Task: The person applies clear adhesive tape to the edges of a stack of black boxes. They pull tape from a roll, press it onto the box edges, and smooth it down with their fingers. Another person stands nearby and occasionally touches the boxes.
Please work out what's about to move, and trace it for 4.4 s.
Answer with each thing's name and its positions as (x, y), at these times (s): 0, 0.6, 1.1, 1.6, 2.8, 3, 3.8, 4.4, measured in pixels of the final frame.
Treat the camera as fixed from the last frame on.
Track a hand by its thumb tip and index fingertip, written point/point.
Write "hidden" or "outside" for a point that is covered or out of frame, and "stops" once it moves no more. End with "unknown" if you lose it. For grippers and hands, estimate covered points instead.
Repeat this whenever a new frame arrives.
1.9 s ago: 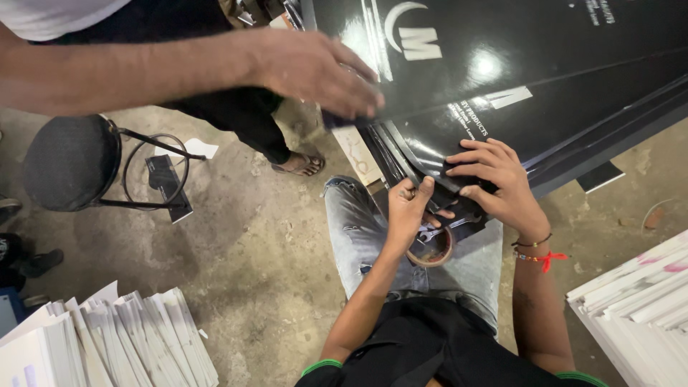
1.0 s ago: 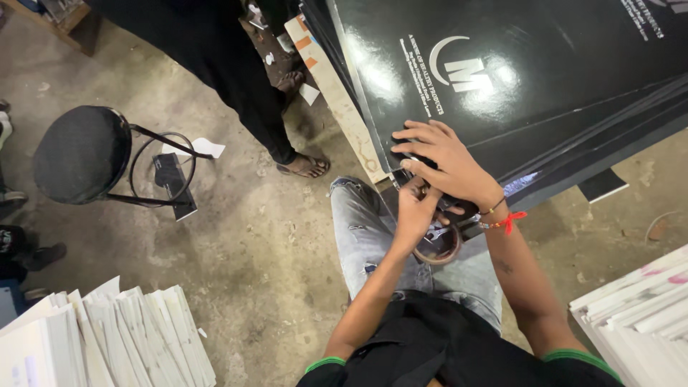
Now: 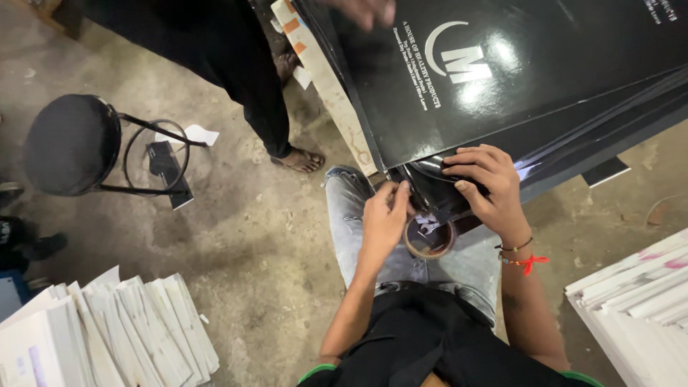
glossy black printed sheet: (527, 131) (526, 120) (493, 77) (498, 85) (466, 62) (466, 62) hidden hidden
glossy black printed sheet: hidden hidden hidden hidden (519, 131) (518, 116) (492, 81) (476, 75)
left hand: (406, 186)/(408, 198) (427, 178)/(427, 200) (428, 186)/(436, 185) (423, 187)/(422, 170) (431, 181)/(430, 176) (430, 181)/(432, 173) (436, 189)/(433, 174) (432, 192)/(431, 175)
right hand: (454, 181)/(450, 170) (455, 169)/(449, 163) (479, 137)/(480, 152) (393, 180)/(388, 156) (470, 171)/(469, 166) (471, 167)/(472, 160) (476, 160)/(479, 159) (409, 168)/(408, 158)

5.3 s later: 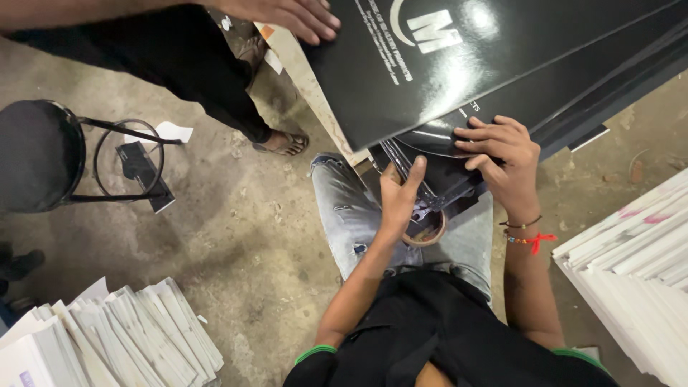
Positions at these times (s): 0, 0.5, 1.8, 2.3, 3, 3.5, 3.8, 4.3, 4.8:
glossy black printed sheet: (527, 99) (506, 77) (470, 49) (454, 43) (454, 43) hidden hidden hidden hidden
glossy black printed sheet: hidden hidden hidden (509, 116) (512, 90) (490, 47) (484, 29) (455, 31) (455, 31)
left hand: (421, 160)/(423, 158) (428, 168)/(424, 157) (427, 173)/(422, 159) (437, 170)/(428, 157) (429, 160)/(422, 146) (426, 167)/(420, 152) (428, 173)/(418, 153) (431, 166)/(423, 149) (434, 160)/(426, 152)
right hand: (462, 154)/(460, 142) (467, 159)/(460, 141) (399, 159)/(390, 122) (456, 174)/(461, 144) (460, 159)/(456, 138) (486, 134)/(466, 108) (438, 135)/(415, 104) (447, 148)/(446, 137) (456, 183)/(462, 136)

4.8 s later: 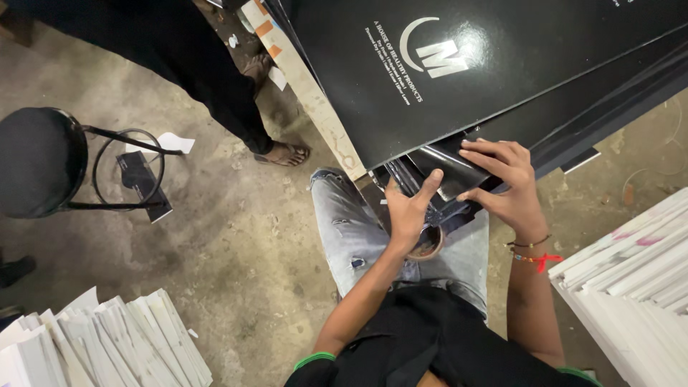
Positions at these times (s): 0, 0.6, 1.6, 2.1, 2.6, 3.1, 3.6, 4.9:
glossy black printed sheet: (521, 120) (521, 108) (548, 57) (472, 73) (465, 63) (465, 63) hidden hidden
glossy black printed sheet: hidden hidden hidden hidden (512, 131) (514, 102) (500, 70) (486, 62)
left hand: (436, 175)/(428, 167) (416, 170)/(422, 173) (425, 181)/(422, 171) (428, 179)/(423, 164) (435, 174)/(424, 164) (430, 176)/(427, 174) (429, 176)/(426, 168) (422, 181)/(417, 162)
right hand: (456, 198)/(463, 153) (470, 168)/(461, 155) (550, 135)/(531, 158) (440, 167)/(430, 152) (454, 200)/(465, 156) (466, 161)/(470, 156) (458, 154)/(467, 147) (392, 146)/(379, 121)

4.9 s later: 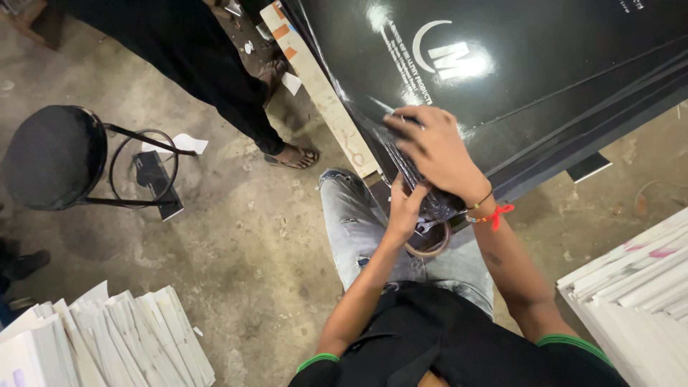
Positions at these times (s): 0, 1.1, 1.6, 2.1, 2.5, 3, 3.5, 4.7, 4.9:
glossy black printed sheet: (495, 65) (445, 30) hidden hidden hidden hidden hidden hidden hidden
glossy black printed sheet: hidden (508, 84) (501, 68) (474, 72) (461, 59) (461, 59) (461, 59) hidden hidden
glossy black printed sheet: hidden hidden hidden (527, 123) (525, 119) (522, 119) (509, 98) (464, 71) (460, 61)
left hand: (428, 180)/(424, 163) (432, 172)/(428, 168) (431, 172)/(429, 164) (429, 178)/(425, 163) (438, 173)/(433, 164) (439, 171)/(432, 167) (430, 168)/(429, 164) (437, 178)/(432, 166) (440, 175)/(433, 164)
right hand: (400, 144)/(387, 119) (467, 170)/(470, 156) (488, 124)/(489, 113) (401, 161)/(393, 135) (462, 167)/(459, 149) (465, 183)/(466, 151) (476, 159)/(466, 148) (448, 151)/(443, 139) (460, 178)/(464, 151)

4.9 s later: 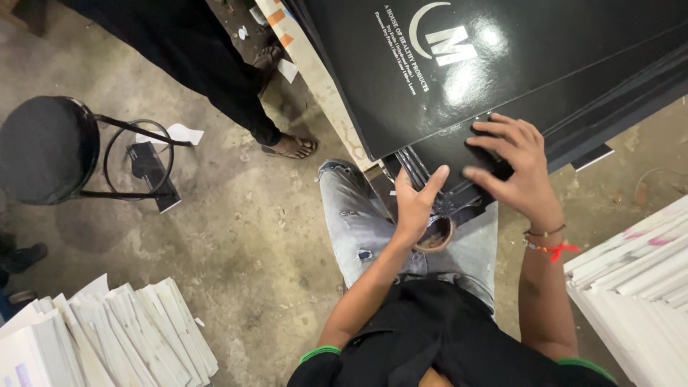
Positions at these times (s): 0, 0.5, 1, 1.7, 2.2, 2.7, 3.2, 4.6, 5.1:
glossy black printed sheet: (532, 105) (533, 106) (523, 92) (532, 45) (504, 56) (494, 61) (494, 61) hidden hidden
glossy black printed sheet: hidden hidden hidden hidden hidden (539, 118) (541, 115) (500, 64) (491, 51)
left hand: (445, 168)/(438, 156) (448, 164)/(438, 158) (438, 167)/(432, 160) (446, 162)/(437, 156) (442, 173)/(444, 170) (446, 165)/(435, 162) stops
right hand: (466, 171)/(471, 143) (465, 181)/(474, 141) (474, 160)/(472, 139) (498, 120)/(481, 87) (437, 149)/(439, 131) (466, 182)/(475, 143) (464, 187)/(474, 146) (413, 149)/(407, 115) (468, 163)/(469, 138)

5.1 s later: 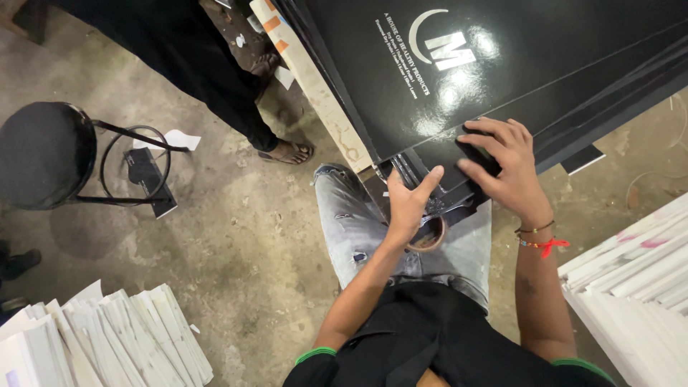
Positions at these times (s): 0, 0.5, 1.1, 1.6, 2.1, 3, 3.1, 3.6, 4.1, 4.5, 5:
glossy black printed sheet: (532, 110) (531, 110) (523, 94) (510, 61) (474, 58) (472, 57) (472, 57) (472, 57) hidden hidden hidden
glossy black printed sheet: hidden hidden hidden hidden (521, 116) (523, 113) (525, 114) (531, 96) (508, 63) (485, 61) (490, 64)
right hand: (460, 164)/(461, 139) (458, 178)/(466, 139) (469, 163)/(471, 140) (487, 132)/(478, 121) (405, 162)/(398, 132) (468, 174)/(469, 152) (479, 162)/(471, 152) (477, 159)/(475, 146) (479, 144)/(471, 133) (419, 157)/(413, 128) (475, 148)/(473, 136)

